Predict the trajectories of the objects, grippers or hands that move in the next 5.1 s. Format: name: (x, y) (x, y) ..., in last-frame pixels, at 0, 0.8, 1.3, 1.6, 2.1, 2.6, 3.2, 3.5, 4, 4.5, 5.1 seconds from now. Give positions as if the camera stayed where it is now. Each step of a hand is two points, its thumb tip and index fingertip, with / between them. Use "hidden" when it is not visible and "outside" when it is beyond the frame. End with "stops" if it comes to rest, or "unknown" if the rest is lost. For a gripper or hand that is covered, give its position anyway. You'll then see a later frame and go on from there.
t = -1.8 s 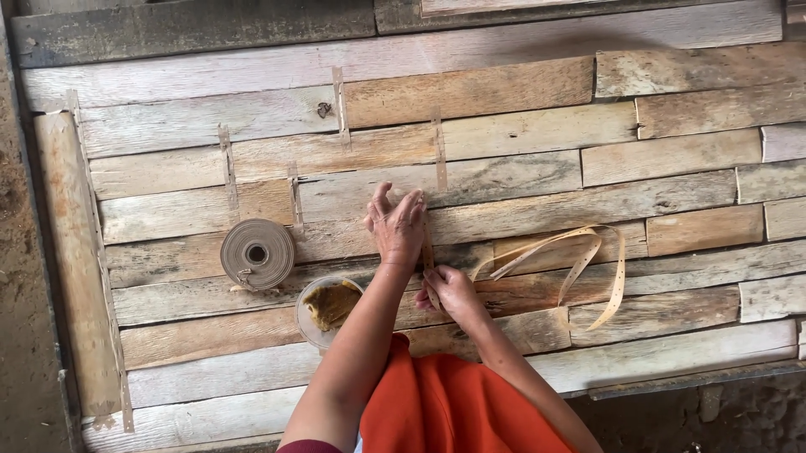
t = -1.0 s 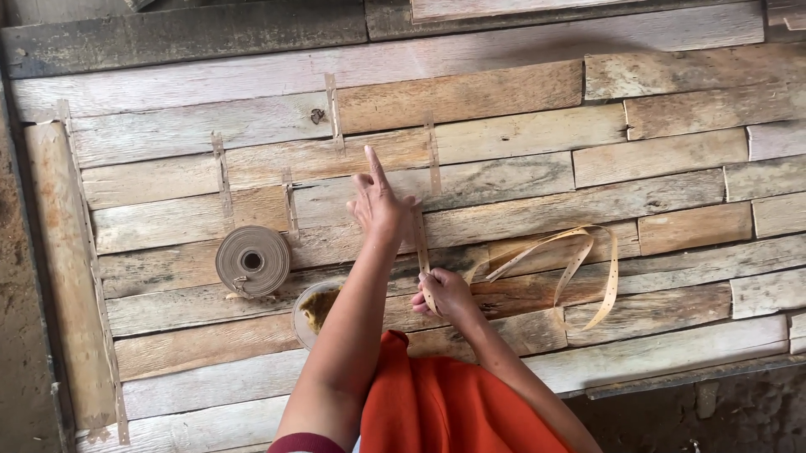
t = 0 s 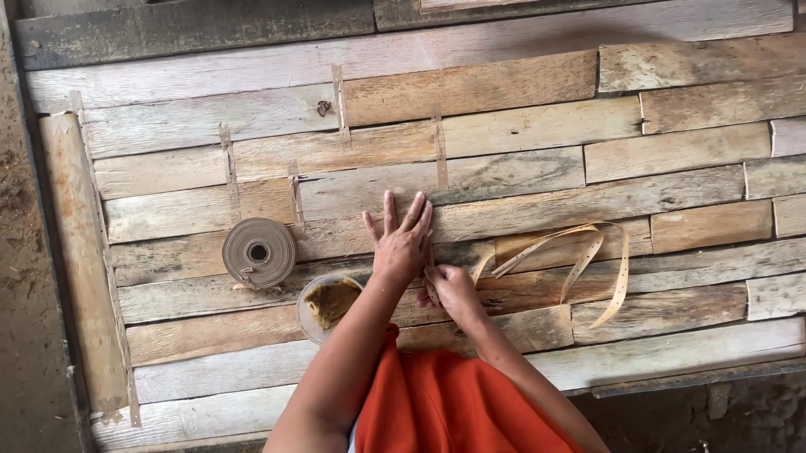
long strip of perforated brown paper tape: (584, 229) (579, 226) (575, 200) (577, 220) (571, 218) (572, 221) (538, 215) (526, 210) (527, 216) (523, 217) (530, 317)
left hand: (431, 236)/(431, 205) (432, 263)/(432, 206) (429, 261)/(420, 200) (430, 261)/(404, 192) (430, 264)/(406, 193) (425, 260)/(406, 193) (396, 240)/(363, 178) (396, 239)/(366, 178) (398, 238)/(370, 179) (396, 242)/(371, 180) (456, 337)/(459, 314)
right hand: (420, 268)/(416, 285) (424, 270)/(419, 287) (460, 225)/(464, 231) (421, 217)/(454, 194) (410, 194)/(448, 169) (415, 266)/(447, 237) (394, 181)/(396, 167) (380, 163)/(388, 145) (419, 157)/(430, 140) (395, 196)/(399, 179) (468, 287)/(438, 261)

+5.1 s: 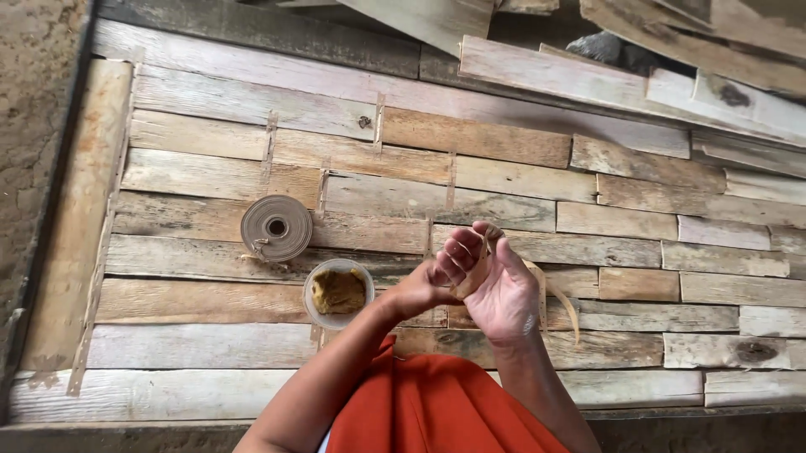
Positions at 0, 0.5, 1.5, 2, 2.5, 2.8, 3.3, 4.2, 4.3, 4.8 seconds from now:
long strip of perforated brown paper tape: (542, 279) (430, 318) (356, 275) (276, 310) (433, 279) (457, 329) (458, 339) outside (499, 427) (463, 363)
left hand: (469, 305)/(474, 286) (386, 359)/(395, 354) (312, 316)/(317, 326) (151, 363)/(188, 368) (413, 335)/(422, 309) (446, 284)/(444, 274) (451, 295)/(448, 287) (440, 339)/(448, 307) (442, 341)/(438, 300) (443, 310)/(449, 297)
right hand: (504, 243)/(479, 224) (489, 247)/(486, 229) (314, 342)/(316, 298) (316, 341)/(317, 295) (439, 289)/(444, 268) (460, 352)/(470, 340) (466, 393)/(463, 393) (530, 407)/(525, 413) (522, 375)/(515, 376) (494, 321)/(484, 320)

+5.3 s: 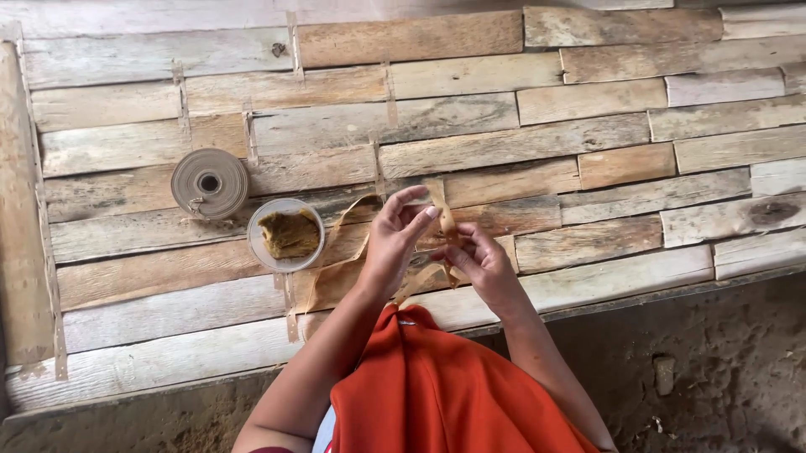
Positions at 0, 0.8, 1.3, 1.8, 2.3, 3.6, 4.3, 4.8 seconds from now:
long strip of perforated brown paper tape: (428, 271) (432, 301) (411, 315) (431, 316) (416, 296) (412, 298) stops
left hand: (434, 210)/(422, 188) (446, 214)/(462, 203) (451, 223)/(455, 214) (448, 223)/(447, 220) (408, 213)/(406, 209) (410, 224)/(412, 205) (417, 247)/(411, 205) (418, 248)/(417, 217)
right hand: (446, 245)/(443, 228) (454, 272)/(442, 262) (470, 265)/(478, 266) (440, 289)/(432, 289) (421, 277)/(416, 286) (419, 271)/(414, 284) (416, 272)/(412, 285) (417, 266)/(411, 283)

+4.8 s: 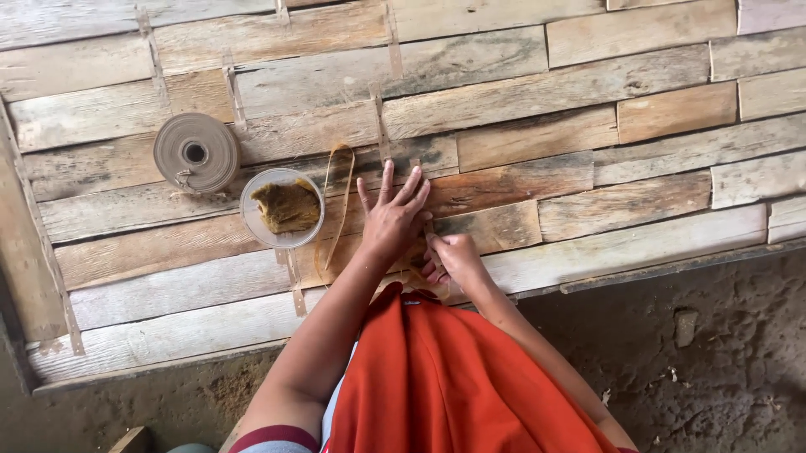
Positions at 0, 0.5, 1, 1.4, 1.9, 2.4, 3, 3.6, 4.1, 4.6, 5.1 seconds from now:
long strip of perforated brown paper tape: (418, 274) (412, 277) (411, 278) (455, 261) (427, 251) (430, 248) (492, 168) (435, 277) (401, 232) (295, 216) (308, 293)
left hand: (429, 218)/(428, 184) (433, 232)/(431, 184) (432, 242)/(430, 183) (434, 244)/(419, 177) (433, 242)/(407, 175) (434, 241)/(407, 174) (438, 253)/(409, 177) (473, 233)/(466, 170) (391, 250)/(399, 257) (271, 261)/(288, 267) (268, 235)/(283, 247)
right hand: (428, 238)/(422, 256) (427, 245)/(425, 258) (430, 245)/(427, 258) (502, 179)/(528, 161) (418, 187)/(459, 148) (410, 156)/(456, 112) (424, 236)/(455, 179) (492, 220)/(492, 186) (464, 185)/(467, 155) (352, 145)/(324, 103) (307, 253)/(265, 218)

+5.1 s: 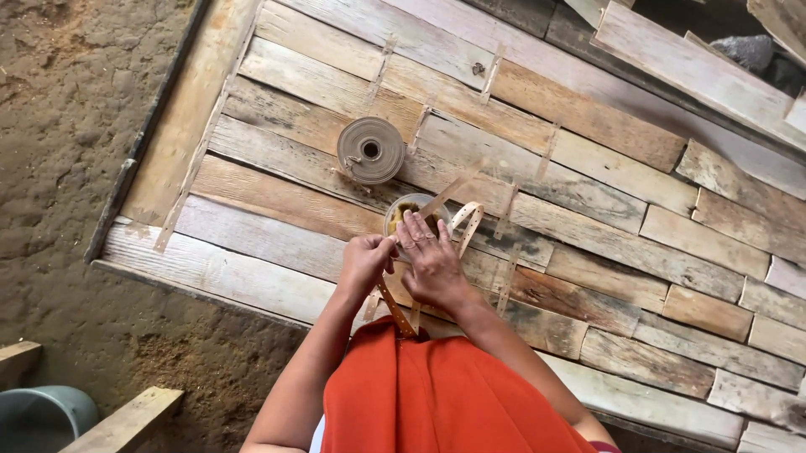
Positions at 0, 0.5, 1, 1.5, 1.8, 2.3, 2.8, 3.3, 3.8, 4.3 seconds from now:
long strip of perforated brown paper tape: (397, 302) (417, 302) (492, 339) (571, 348) (556, 318) (537, 288) (517, 290) (518, 288) (508, 291) (507, 292)
left hand: (396, 239)/(399, 254) (416, 245)/(425, 273) (516, 303)/(529, 296) (538, 265)/(555, 241) (551, 257)/(561, 230) (548, 255)/(564, 224) (547, 266)/(564, 227) (540, 253)/(562, 220) (545, 276)/(574, 234) (549, 275)/(578, 234)
right hand: (407, 268)/(397, 224) (412, 274)/(400, 223) (554, 225)/(523, 215) (649, 319)/(636, 312) (617, 292)/(606, 289) (587, 259)/(576, 257) (563, 263)/(553, 263) (571, 258)/(560, 256) (554, 262)/(546, 264) (551, 263)/(544, 264)

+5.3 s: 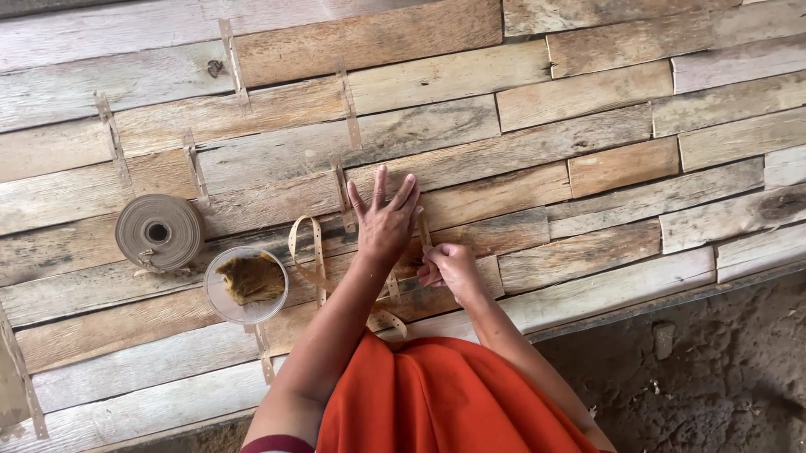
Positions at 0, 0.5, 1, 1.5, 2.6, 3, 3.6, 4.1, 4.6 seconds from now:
long strip of perforated brown paper tape: (388, 308) (395, 321) (396, 323) (396, 286) (405, 276) (412, 282) (415, 270) (426, 259) (420, 277)
left hand: (422, 209)/(419, 184) (427, 209)/(420, 184) (432, 232)/(420, 187) (433, 248)/(420, 187) (430, 252)/(413, 182) (424, 251)/(411, 183) (427, 253)/(411, 182) (427, 252)/(411, 181) (433, 254)/(419, 186)
right hand: (424, 248)/(424, 260) (426, 250)/(422, 260) (423, 251)/(421, 261) (426, 255)/(421, 263) (448, 216)/(471, 215) (414, 195)/(452, 181) (413, 192)/(452, 173) (407, 185)/(449, 163) (424, 235)/(448, 206)

